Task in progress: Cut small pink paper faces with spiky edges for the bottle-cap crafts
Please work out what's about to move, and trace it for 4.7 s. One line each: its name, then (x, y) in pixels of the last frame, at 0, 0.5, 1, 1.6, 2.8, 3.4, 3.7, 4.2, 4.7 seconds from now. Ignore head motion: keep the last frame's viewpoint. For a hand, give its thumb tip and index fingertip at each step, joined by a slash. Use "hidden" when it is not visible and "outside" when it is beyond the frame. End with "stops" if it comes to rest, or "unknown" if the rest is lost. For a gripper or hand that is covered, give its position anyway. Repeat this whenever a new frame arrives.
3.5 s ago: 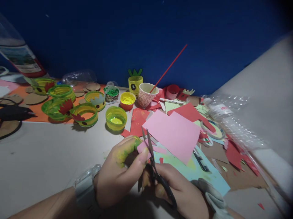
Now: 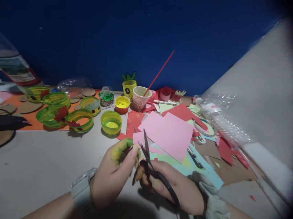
small spiky pink paper piece: (139, 140) (144, 147) (144, 148) (143, 148) (146, 148) (146, 148) (145, 147) (145, 145) (144, 145)
left hand: (136, 145)/(134, 160) (140, 151)/(140, 169) (139, 150)/(143, 164) (139, 151)/(142, 166) (138, 147)/(136, 165) (138, 148)/(137, 165) (138, 146)/(138, 164) (140, 147)/(143, 167) (141, 147)/(142, 167)
right hand: (150, 181)/(139, 185) (149, 186)/(146, 187) (150, 190)/(144, 197) (150, 186)/(147, 194) (152, 187)/(144, 194) (150, 187)/(145, 194) (152, 187)/(144, 194) (154, 186)/(141, 193) (150, 184)/(144, 194)

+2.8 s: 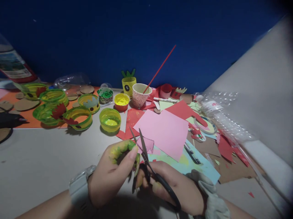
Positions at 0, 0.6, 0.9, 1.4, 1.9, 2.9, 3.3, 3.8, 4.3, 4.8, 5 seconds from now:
small spiky pink paper piece: (146, 146) (145, 146) (145, 145) (144, 143) (144, 143) (144, 141) (144, 142) (143, 142) (142, 145) (140, 148) (136, 143)
left hand: (137, 145)/(135, 163) (137, 146)/(136, 163) (137, 144)/(137, 162) (139, 145)/(142, 165) (140, 145)/(141, 165) (140, 147)/(143, 165) (139, 148)/(142, 165) (139, 148)/(142, 169) (135, 146)/(137, 159) (133, 143)/(131, 160) (128, 138)/(130, 151)
right hand: (151, 186)/(143, 192) (149, 186)/(144, 191) (151, 185)/(143, 192) (153, 185)/(140, 191) (149, 182)/(143, 192) (146, 176)/(145, 186) (146, 177)/(146, 185) (146, 180)/(154, 187) (144, 182)/(150, 188) (145, 188)/(143, 192) (138, 193)/(139, 195)

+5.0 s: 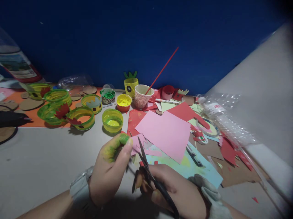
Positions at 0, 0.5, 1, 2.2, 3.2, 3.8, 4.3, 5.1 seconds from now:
black-handled scissors: (146, 165) (145, 165) (146, 162) (148, 163) (148, 160) (148, 158) (147, 160) (147, 161)
left hand: (131, 139)/(132, 152) (132, 141)/(132, 155) (136, 140)/(134, 155) (138, 145)/(138, 158) stops
right hand: (141, 194)/(141, 196) (140, 190)/(142, 192) (146, 190)/(138, 191) (148, 186)/(136, 187) (149, 187)/(137, 191) (148, 184)/(140, 191) (146, 185)/(147, 189) (149, 186)/(149, 191)

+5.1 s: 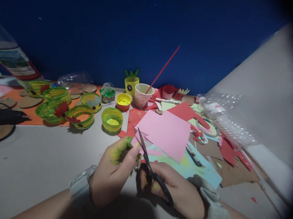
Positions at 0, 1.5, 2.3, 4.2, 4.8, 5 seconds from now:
black-handled scissors: (147, 160) (148, 160) (146, 160) (177, 148) (180, 151) (179, 150)
small spiky pink paper piece: (138, 141) (139, 142) (138, 143) (148, 149) (151, 152) (151, 152)
left hand: (137, 144)/(136, 158) (137, 146)/(136, 159) (135, 145)/(134, 161) (146, 149)/(143, 164) (147, 153)/(143, 167) (148, 152)/(145, 166)
right hand: (148, 186)/(148, 191) (148, 186)/(146, 191) (145, 185)/(148, 191) (148, 156)/(150, 156) (147, 157)/(153, 158) (146, 159)/(153, 159)

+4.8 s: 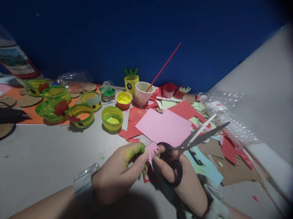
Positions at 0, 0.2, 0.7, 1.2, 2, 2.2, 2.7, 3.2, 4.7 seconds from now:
black-handled scissors: (181, 149) (180, 148) (177, 144) (177, 140) (188, 137) (185, 137) (173, 133) (157, 146) (150, 159)
small spiky pink paper piece: (152, 150) (152, 151) (146, 141) (148, 145) (158, 152) (158, 153) (156, 144) (139, 125) (153, 139)
small pink paper scrap: hidden hidden (138, 163) (140, 166) (140, 161) (139, 162) (145, 168) (135, 154) (141, 165)
left hand: (148, 151)/(144, 166) (149, 151)/(146, 165) (142, 141)/(140, 155) (145, 145)/(144, 160) (149, 159)/(145, 171) (152, 158)/(146, 171) (148, 148)/(146, 164) (130, 136)/(135, 148) (141, 146)/(141, 158)
right hand: (148, 155)/(154, 156) (147, 158)/(154, 158) (151, 150)/(151, 154) (158, 149)/(152, 152) (161, 142)/(165, 152) (159, 143)/(164, 152) (169, 140)/(158, 152) (156, 159)/(144, 169) (141, 177)/(146, 180)

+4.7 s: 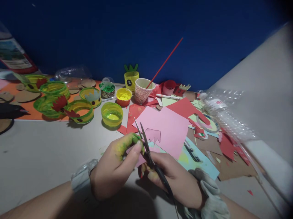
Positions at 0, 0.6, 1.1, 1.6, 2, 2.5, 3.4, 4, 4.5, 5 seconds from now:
small spiky pink paper piece: (152, 135) (153, 135) (154, 134) (154, 133) (154, 133) (154, 132) (154, 132) (154, 133) (150, 130) (146, 130)

